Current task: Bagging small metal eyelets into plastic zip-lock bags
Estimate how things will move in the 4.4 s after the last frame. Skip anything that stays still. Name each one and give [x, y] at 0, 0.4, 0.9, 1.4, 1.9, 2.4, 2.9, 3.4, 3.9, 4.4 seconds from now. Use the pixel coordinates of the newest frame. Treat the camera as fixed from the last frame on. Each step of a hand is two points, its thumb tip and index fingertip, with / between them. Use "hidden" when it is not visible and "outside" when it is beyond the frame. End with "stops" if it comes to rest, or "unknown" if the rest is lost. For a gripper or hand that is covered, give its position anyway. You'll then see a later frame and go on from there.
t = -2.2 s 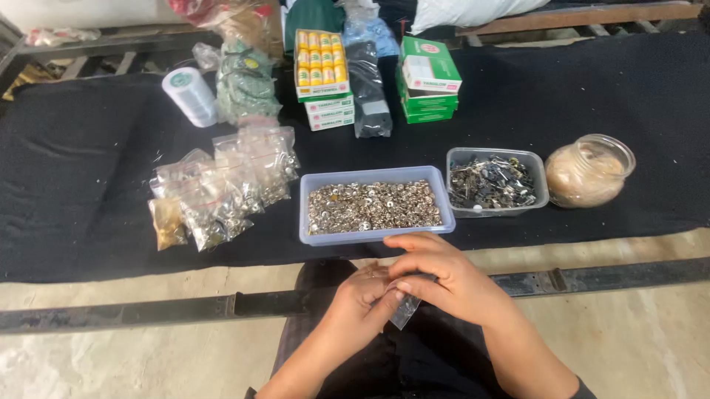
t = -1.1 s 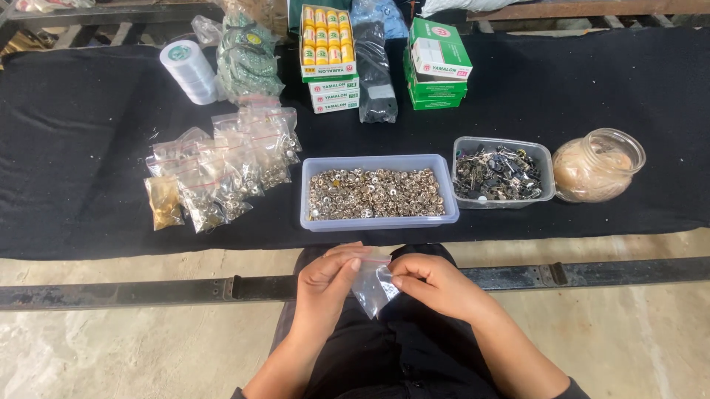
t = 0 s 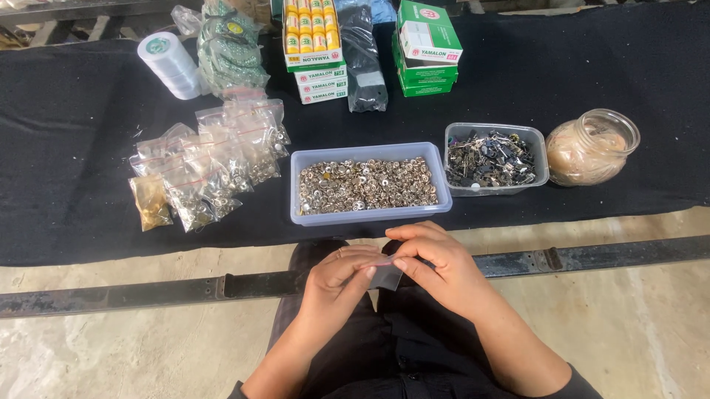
small clear zip-lock bag: [384, 273] [385, 274] [377, 274] [371, 273] [374, 283] [377, 288] [372, 329] [324, 276] [316, 154] [331, 172]
pinch of metal eyelets: hidden hidden hidden hidden hidden hidden hidden hidden [358, 189] [374, 175]
left hand: [374, 267]/[387, 260] [377, 268]/[381, 266] [378, 268]/[369, 271] [381, 270]/[368, 270] [389, 280]/[371, 280] [383, 272]/[394, 277] [374, 338]/[403, 315] [330, 283]/[345, 258] [335, 158]/[316, 130] [351, 185]/[334, 152]
right hand: [398, 260]/[395, 261] [397, 267]/[392, 256] [390, 272]/[382, 264] [389, 274]/[380, 263] [388, 283]/[389, 282] [392, 291]/[391, 287] [389, 318]/[382, 329] [397, 220]/[383, 222] [367, 206]/[349, 182] [374, 182]/[370, 175]

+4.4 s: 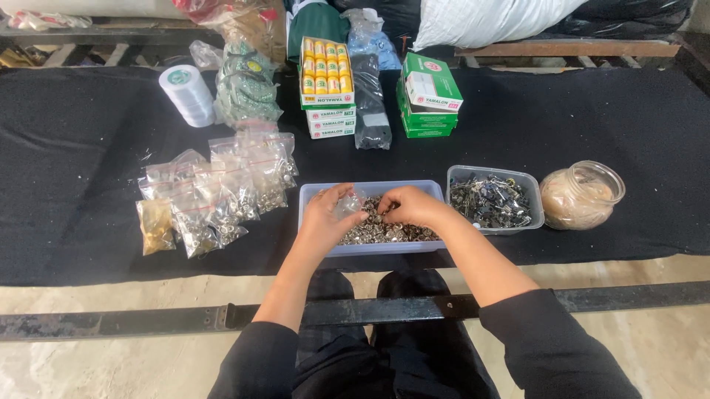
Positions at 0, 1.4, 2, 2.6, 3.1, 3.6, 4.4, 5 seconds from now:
pinch of metal eyelets: [385, 211] [376, 195] [371, 193] [363, 197] [355, 199] hidden hidden hidden
pinch of metal eyelets: hidden hidden hidden hidden hidden [386, 223] [381, 207] [371, 192]
right hand: [385, 218]/[380, 210] [377, 196]/[369, 186] [374, 201]/[361, 191] [371, 197]/[356, 193] [365, 192]/[344, 173] [392, 235]/[384, 218] [382, 205]/[375, 196] [371, 193]/[364, 183]

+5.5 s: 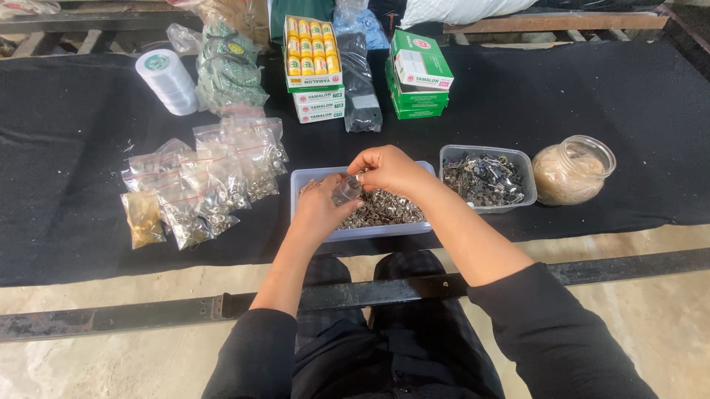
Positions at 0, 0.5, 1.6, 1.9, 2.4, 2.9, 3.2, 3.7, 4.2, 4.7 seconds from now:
small clear zip-lock bag: [346, 192] [346, 192] [325, 177] [331, 185] [335, 187] [346, 191] [345, 189] stops
pinch of metal eyelets: hidden hidden [360, 201] [363, 203] [384, 189] [376, 176] [360, 171] [352, 173] [341, 177] hidden
left hand: [363, 206]/[344, 181] [361, 207]/[343, 182] [342, 184]/[322, 159] [352, 192]/[336, 165] [354, 191]/[339, 165] [361, 205]/[350, 173] [360, 204]/[345, 173] stops
right hand: [360, 180]/[349, 172] [359, 179]/[346, 172] [364, 215]/[351, 195] [371, 215]/[362, 202] [384, 192]/[376, 180] [377, 179]/[371, 168] [363, 175]/[354, 165] [358, 177]/[347, 168] [367, 174]/[356, 168] [357, 169]/[359, 173]

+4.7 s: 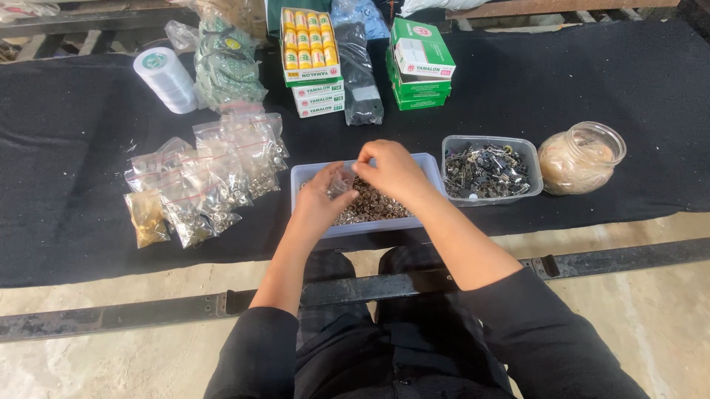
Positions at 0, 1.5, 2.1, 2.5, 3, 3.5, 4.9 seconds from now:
small clear zip-lock bag: [339, 183] [282, 203] [245, 193] [257, 192] stops
left hand: [357, 197]/[342, 164] [275, 193]/[283, 187] [235, 169]/[236, 165] [265, 153]/[264, 131] [355, 201]/[341, 162] [353, 201]/[344, 169] [378, 208]/[374, 178]
right hand: [355, 163]/[358, 167] [384, 207]/[370, 189] [467, 247]/[454, 237] [446, 261]/[434, 252] [607, 157]/[607, 158] [590, 151]/[598, 151] [513, 157]/[522, 146]

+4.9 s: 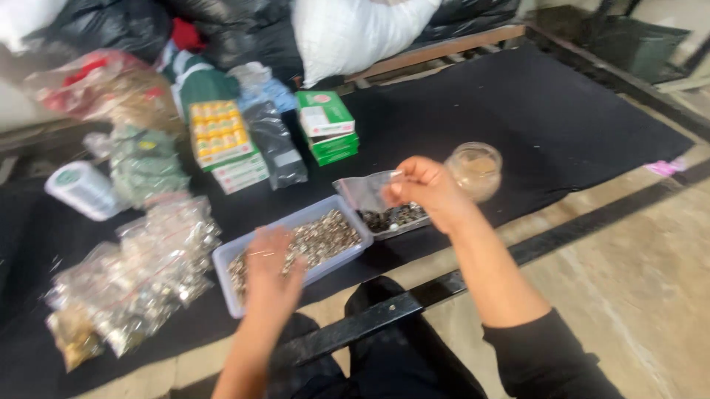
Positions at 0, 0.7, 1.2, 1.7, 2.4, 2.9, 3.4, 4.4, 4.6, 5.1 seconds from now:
small clear zip-lock bag: [366, 192] [294, 270] [319, 292] [331, 321] [278, 297] [257, 272] [233, 241] [245, 246] [251, 246] [270, 250]
pinch of metal eyelets: hidden hidden hidden hidden hidden hidden hidden [300, 247] [295, 257] [310, 236]
left hand: [301, 261]/[291, 235] [303, 273]/[294, 280] [328, 296]/[318, 292] [334, 326]/[341, 289] [284, 293]/[287, 267] [256, 266]/[250, 244] [246, 242]/[224, 225] [264, 247]/[237, 227] [269, 249]/[243, 228] [284, 256]/[266, 232]
right hand: [393, 190]/[397, 179] [332, 254]/[328, 243] [327, 301]/[321, 295] [341, 340]/[339, 330] [327, 257]/[318, 247] [350, 257]/[354, 258] [289, 258]/[277, 245] [310, 265]/[293, 235] [308, 268]/[288, 253] [312, 243]/[300, 232]

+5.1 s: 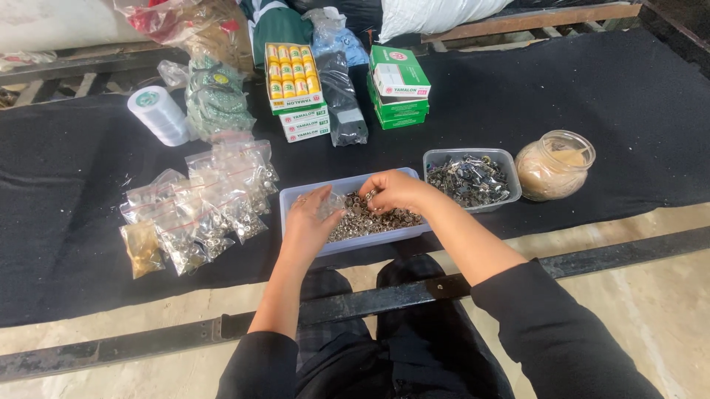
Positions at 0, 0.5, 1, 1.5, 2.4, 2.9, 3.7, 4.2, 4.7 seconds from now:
pinch of metal eyelets: [369, 199] [351, 194] [346, 188] [339, 190] hidden hidden hidden hidden hidden
pinch of metal eyelets: hidden hidden hidden hidden [352, 215] [358, 205] [345, 190] [341, 186] [336, 188]
right hand: [371, 206]/[359, 193] [352, 200]/[340, 189] [347, 197]/[337, 187] [344, 190]/[333, 184] [367, 230]/[350, 215] [358, 206]/[353, 196] [346, 192]/[337, 183] [343, 196]/[329, 187] [341, 197]/[327, 192]

